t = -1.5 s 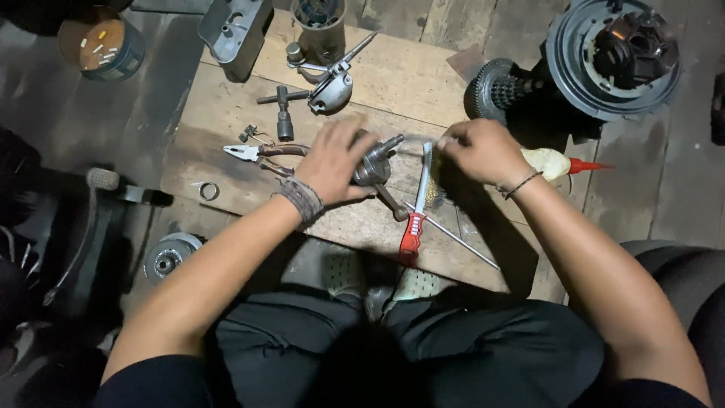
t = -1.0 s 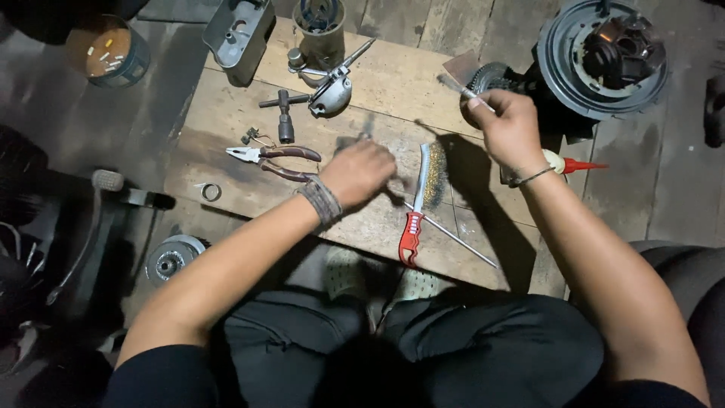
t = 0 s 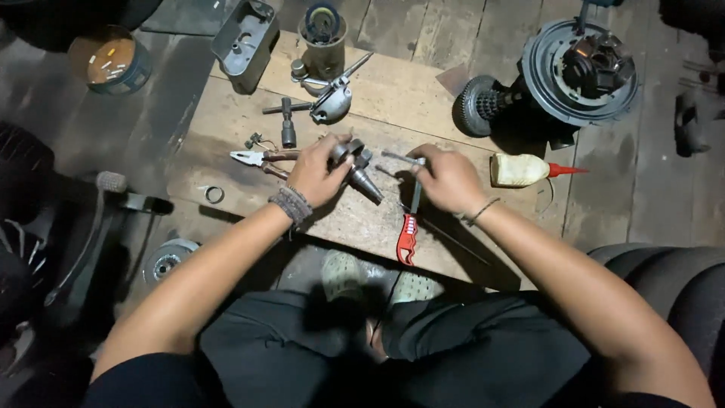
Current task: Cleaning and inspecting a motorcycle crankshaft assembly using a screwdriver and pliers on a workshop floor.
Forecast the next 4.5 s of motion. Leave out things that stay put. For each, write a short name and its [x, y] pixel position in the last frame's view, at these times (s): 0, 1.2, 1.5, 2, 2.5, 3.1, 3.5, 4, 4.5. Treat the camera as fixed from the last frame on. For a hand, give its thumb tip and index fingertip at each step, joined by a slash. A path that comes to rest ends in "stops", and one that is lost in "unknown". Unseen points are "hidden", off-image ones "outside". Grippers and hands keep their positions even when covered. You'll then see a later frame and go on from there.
thin metal screwdriver: [410, 160] [390, 161] [388, 138] [381, 149] [381, 167] [406, 131] [399, 135] [380, 162] [388, 137]
left hand: [352, 157]/[352, 144] [340, 178]/[336, 160] [347, 170]/[341, 152] [349, 164]/[340, 149] [351, 166]/[347, 149] [351, 159]/[345, 141] stops
right hand: [413, 170]/[410, 158] [400, 173]/[383, 157] [408, 155]/[387, 137] [404, 167]/[387, 151] [403, 170]/[382, 157] [424, 146]/[408, 133] [416, 152]/[405, 137] [402, 168]/[385, 156] [406, 155]/[389, 138]

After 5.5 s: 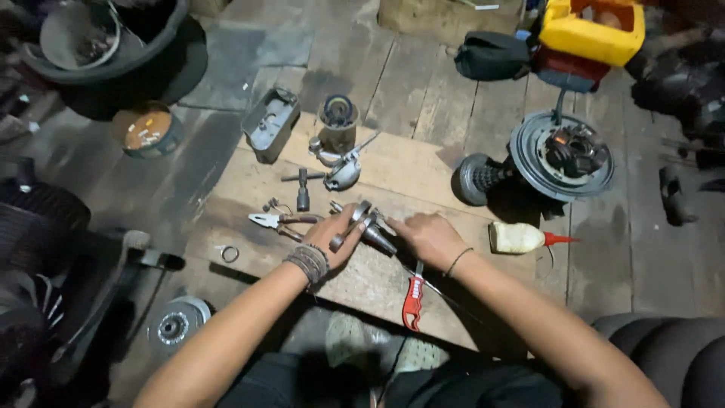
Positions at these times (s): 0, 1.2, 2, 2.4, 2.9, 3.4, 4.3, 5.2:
thin metal screwdriver: [389, 223] [386, 224] [390, 224] [390, 222] [382, 225] [385, 212] [395, 207] [398, 211]
right hand: [405, 234]/[392, 222] [404, 241]/[392, 226] [408, 229]/[397, 218] [411, 226]/[404, 223] [398, 232]/[391, 227] [400, 220]/[397, 218] [411, 220]/[405, 215] [415, 222]/[408, 216]

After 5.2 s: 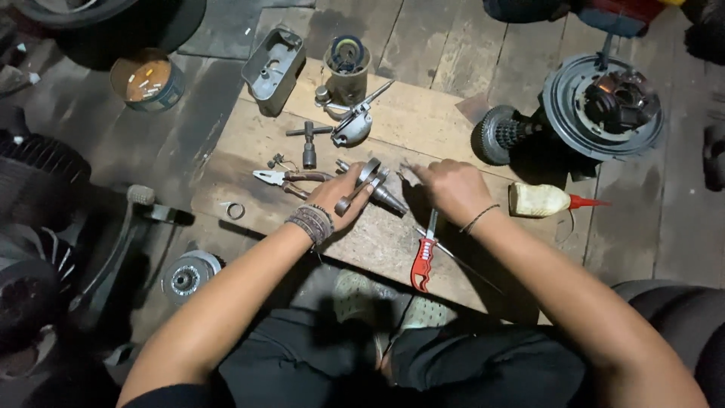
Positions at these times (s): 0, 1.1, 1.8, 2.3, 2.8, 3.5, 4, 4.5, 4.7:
thin metal screwdriver: [412, 169] [400, 183] [395, 182] [404, 180] [409, 178] [409, 167] [401, 177] [407, 158] [399, 184]
right hand: [430, 181]/[423, 175] [423, 194]/[403, 181] [418, 193]/[400, 180] [425, 185]/[408, 170] [427, 183]/[413, 170] [422, 184]/[407, 166] [422, 194]/[410, 179] [423, 185]/[410, 165] [423, 195]/[404, 181]

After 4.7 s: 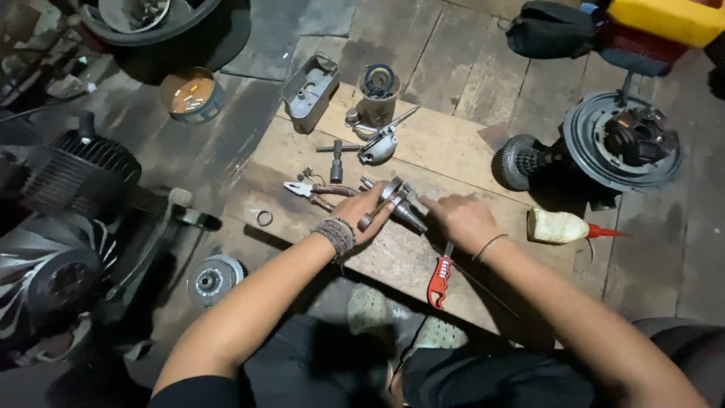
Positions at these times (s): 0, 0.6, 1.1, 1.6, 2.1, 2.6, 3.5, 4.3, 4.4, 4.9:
thin metal screwdriver: [419, 202] [423, 194] [413, 205] [417, 203] [427, 191] [423, 207] [418, 200] [440, 191] [437, 186] [430, 201]
right hand: [441, 214]/[424, 199] [436, 213]/[426, 196] [427, 215]/[413, 201] [433, 221]/[421, 209] [444, 206]/[434, 196] [440, 219]/[436, 217] [431, 217]/[423, 208] [456, 191]/[445, 187] [450, 187]/[442, 180] [430, 212]/[423, 201]

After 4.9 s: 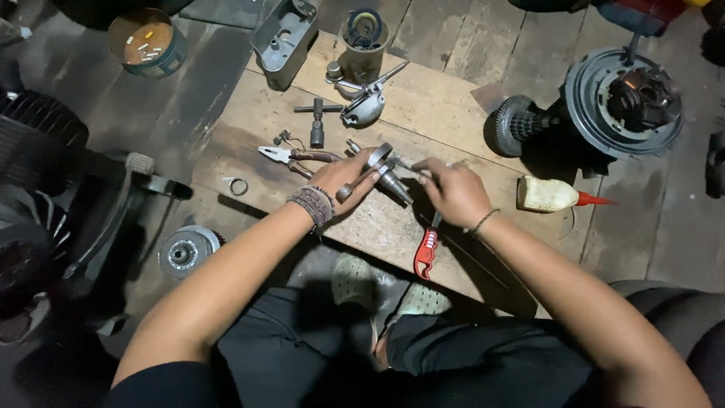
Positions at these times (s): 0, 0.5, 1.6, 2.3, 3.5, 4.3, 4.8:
metal crankshaft with connecting rod: [377, 162] [388, 169] [390, 161] [373, 178] [390, 179] stops
thin metal screwdriver: [421, 170] [428, 149] [419, 156] [453, 164] [467, 149] [475, 179] [452, 187]
rounded silver metal housing: [362, 107] [362, 107] [362, 107] [362, 107] [367, 100] [378, 163] [391, 189]
left hand: [377, 174]/[375, 153] [376, 176]/[375, 154] [378, 172]/[375, 154] [358, 203]/[362, 156] [369, 120]/[352, 102] [381, 195]/[367, 149] [390, 217]/[379, 174]
right hand: [421, 182]/[414, 170] [442, 172]/[437, 158] [434, 180]/[423, 163] [465, 176]/[458, 164] [473, 142]/[471, 135] [492, 180]/[480, 166] [458, 199]/[443, 191]

